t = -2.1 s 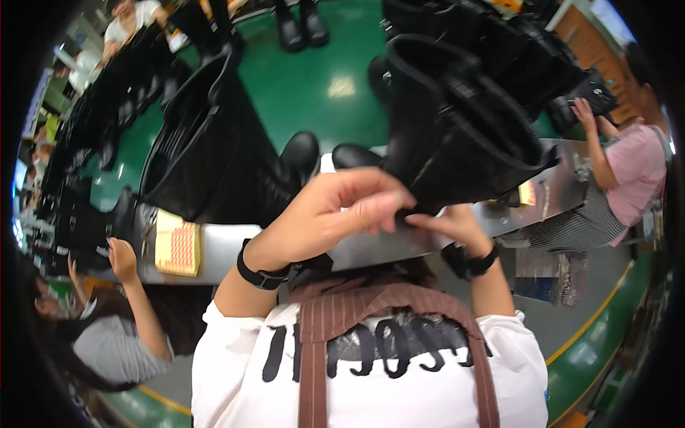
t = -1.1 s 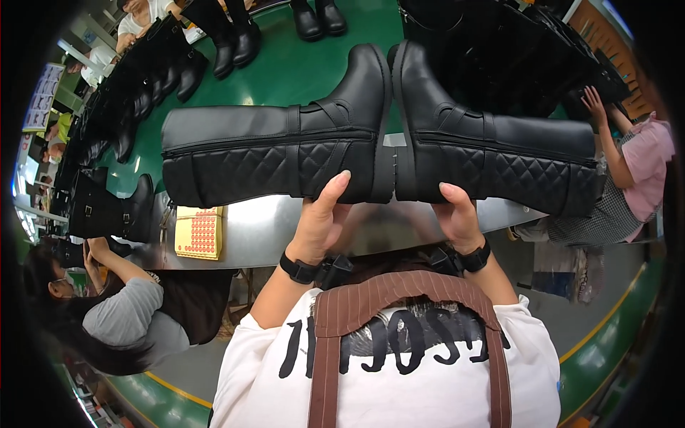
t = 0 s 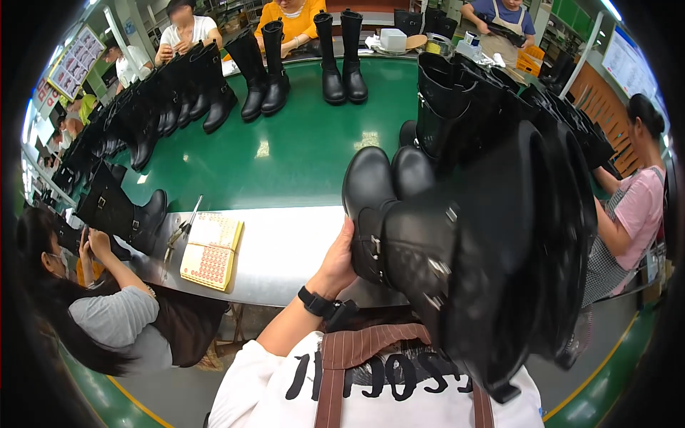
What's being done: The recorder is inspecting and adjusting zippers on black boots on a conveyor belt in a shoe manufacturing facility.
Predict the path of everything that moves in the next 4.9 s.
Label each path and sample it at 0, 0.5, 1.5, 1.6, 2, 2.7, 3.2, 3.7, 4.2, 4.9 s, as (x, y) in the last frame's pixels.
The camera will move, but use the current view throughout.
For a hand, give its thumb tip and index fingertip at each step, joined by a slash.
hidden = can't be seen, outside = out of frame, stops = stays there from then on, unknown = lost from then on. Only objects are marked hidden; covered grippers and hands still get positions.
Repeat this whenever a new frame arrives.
tall black quilted boot: (444, 246) (337, 152) (344, 176) (344, 176) (343, 175) (327, 159) (304, 154) (254, 143) (293, 39) (404, 67)
tall black quilted boot: (551, 230) (426, 152) (416, 169) (416, 169) (416, 168) (395, 159) (365, 180) (308, 219) (263, 38) (385, 68)
left hand: (345, 217)/(376, 215) (314, 227)/(340, 216) (312, 227)/(336, 215) (312, 227)/(339, 216) (311, 228)/(337, 216) (310, 238)/(337, 225) unknown

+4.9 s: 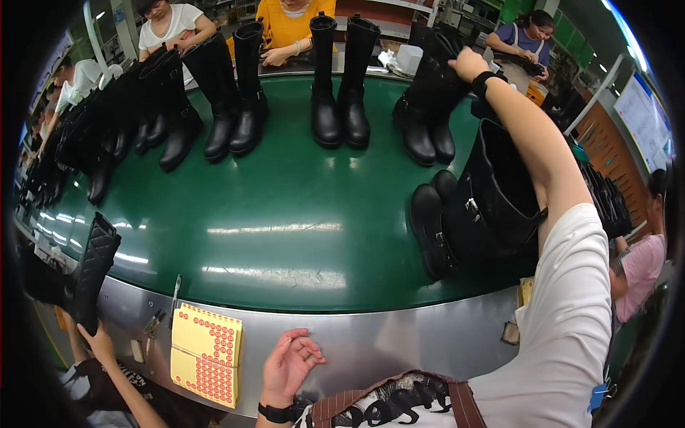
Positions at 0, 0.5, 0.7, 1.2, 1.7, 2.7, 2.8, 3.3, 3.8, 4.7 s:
tall black quilted boot: (443, 107) (452, 98) (481, 81) stops
tall black quilted boot: (421, 105) (421, 95) (467, 131) stops
pair of tall black boots: (476, 209) (476, 209) (476, 209) (476, 209) (485, 179) (239, 191) (242, 183) (271, 339) stops
tall black quilted boot: hidden hidden hidden (621, 302) (621, 302) (621, 302) (621, 302) (588, 281) (457, 365) outside
tall black quilted boot: hidden hidden hidden hidden hidden (566, 246) (566, 246) (549, 244) (559, 331) (559, 331)
left hand: (285, 339)/(304, 331) (286, 338)/(303, 330) (286, 334)/(303, 326) (445, 332)/(455, 306) (486, 237)/(463, 198) (252, 212)/(220, 203) (251, 213)/(219, 203) (441, 341)/(425, 296) (436, 369)/(434, 350) unknown
right hand: (448, 62)/(461, 50) (463, 50)/(467, 42) (547, 64)/(544, 67) (521, 249)/(522, 232) (499, 215)/(497, 199) (581, 219)/(597, 185) (577, 215)/(593, 182) (569, 214)/(580, 181) (547, 405)/(610, 331) (517, 390)/(530, 380)

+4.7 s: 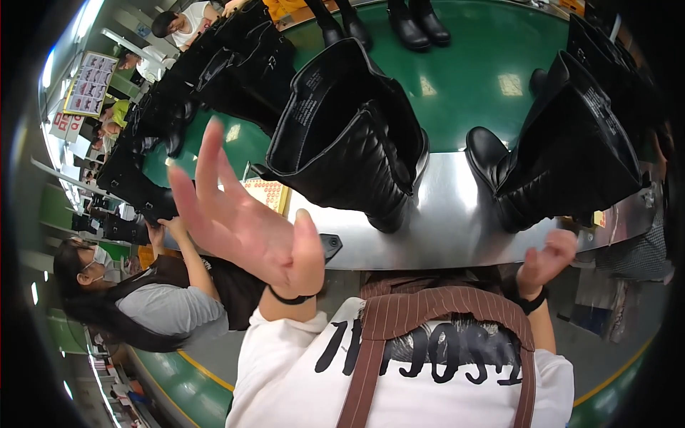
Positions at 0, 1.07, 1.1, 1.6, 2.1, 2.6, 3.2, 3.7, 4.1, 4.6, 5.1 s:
tall black quilted boot: (353, 150) (355, 161) (358, 159) (354, 158) (357, 146) (364, 143) (365, 143) (352, 139) (335, 147) (345, 152) (345, 152)
tall black quilted boot: (557, 155) (557, 155) (557, 155) (557, 155) (557, 155) (557, 155) (557, 155) (557, 155) (557, 155) (573, 180) (551, 158)
left hand: (307, 207)/(166, 177) (323, 153)/(258, 128) (322, 137)/(242, 114) (404, 230)/(391, 205) (399, 219)/(385, 202) (401, 221)/(384, 199) (400, 219)/(382, 199) (403, 221)/(384, 200) (401, 217)/(385, 200) (419, 243)/(414, 234) (484, 213)/(475, 207)
right hand: (532, 248)/(550, 239) (416, 152)/(412, 139) (419, 159)/(414, 141) (411, 201)/(415, 217) (418, 165)/(414, 199) (425, 112)/(424, 101) (428, 165)/(424, 96) (396, 154)/(402, 163) (391, 164)/(393, 169) (573, 272)/(613, 247) (580, 201)/(622, 155)

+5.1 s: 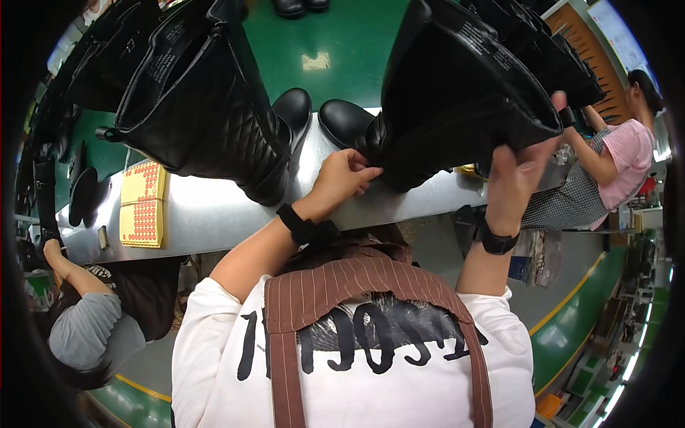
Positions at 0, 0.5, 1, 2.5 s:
left hand: (376, 170)/(365, 166) (386, 157)/(385, 179) (450, 96)/(445, 135) (261, 211)/(234, 188)
right hand: (487, 145)/(536, 104) (391, 183)/(398, 164) (414, 181)/(438, 131) (388, 189)/(393, 154)

